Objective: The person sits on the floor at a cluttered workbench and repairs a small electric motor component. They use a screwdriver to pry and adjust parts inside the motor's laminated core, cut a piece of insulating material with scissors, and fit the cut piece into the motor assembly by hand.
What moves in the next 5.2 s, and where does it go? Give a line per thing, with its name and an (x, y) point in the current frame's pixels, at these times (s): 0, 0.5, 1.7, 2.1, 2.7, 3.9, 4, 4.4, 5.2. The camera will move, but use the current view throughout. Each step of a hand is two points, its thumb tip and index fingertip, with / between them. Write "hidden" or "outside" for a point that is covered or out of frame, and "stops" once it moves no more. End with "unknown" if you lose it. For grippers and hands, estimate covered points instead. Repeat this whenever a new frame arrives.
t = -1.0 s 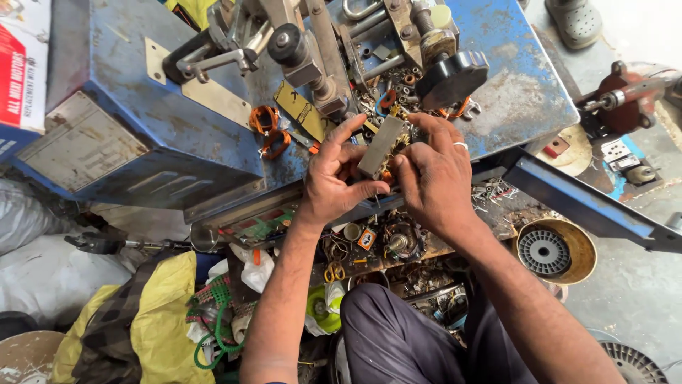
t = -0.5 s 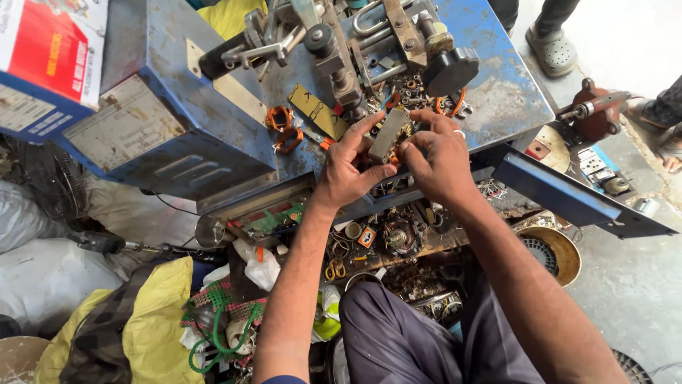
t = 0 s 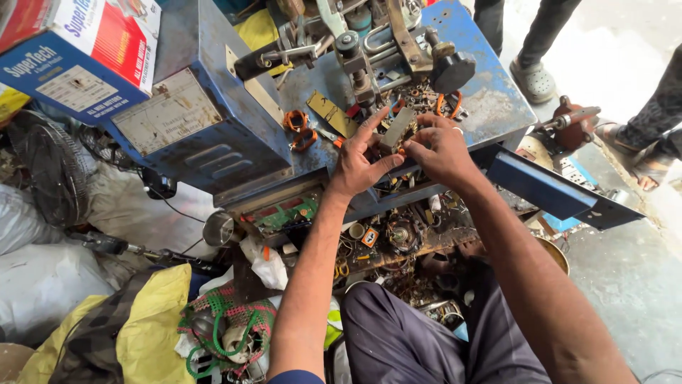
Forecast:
laminated motor stator core with copper coils: (397, 129) (397, 128) (412, 125) (417, 123) (411, 127) stops
left hand: (403, 163)/(387, 109) (402, 163)/(389, 111) (416, 156)/(397, 108) (426, 155)/(398, 105) (417, 160)/(386, 109) (416, 157)/(388, 107) (415, 158)/(388, 108) stops
right hand: (410, 145)/(411, 144) (409, 144)/(411, 148) (434, 146)/(431, 128) (435, 144)/(444, 136) (436, 151)/(438, 130) (428, 146)/(436, 137) stops

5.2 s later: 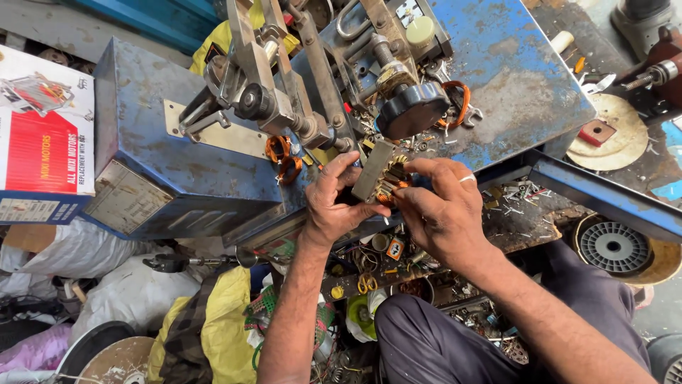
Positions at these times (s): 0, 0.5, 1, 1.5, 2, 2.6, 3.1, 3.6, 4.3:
right hand: (400, 199)/(401, 190) (401, 201)/(396, 191) (394, 199)/(394, 189) (393, 200)/(394, 193) (385, 191)/(389, 181) (387, 196)/(386, 182) (389, 198)/(399, 193) (391, 201)/(383, 185) (390, 199)/(393, 191)

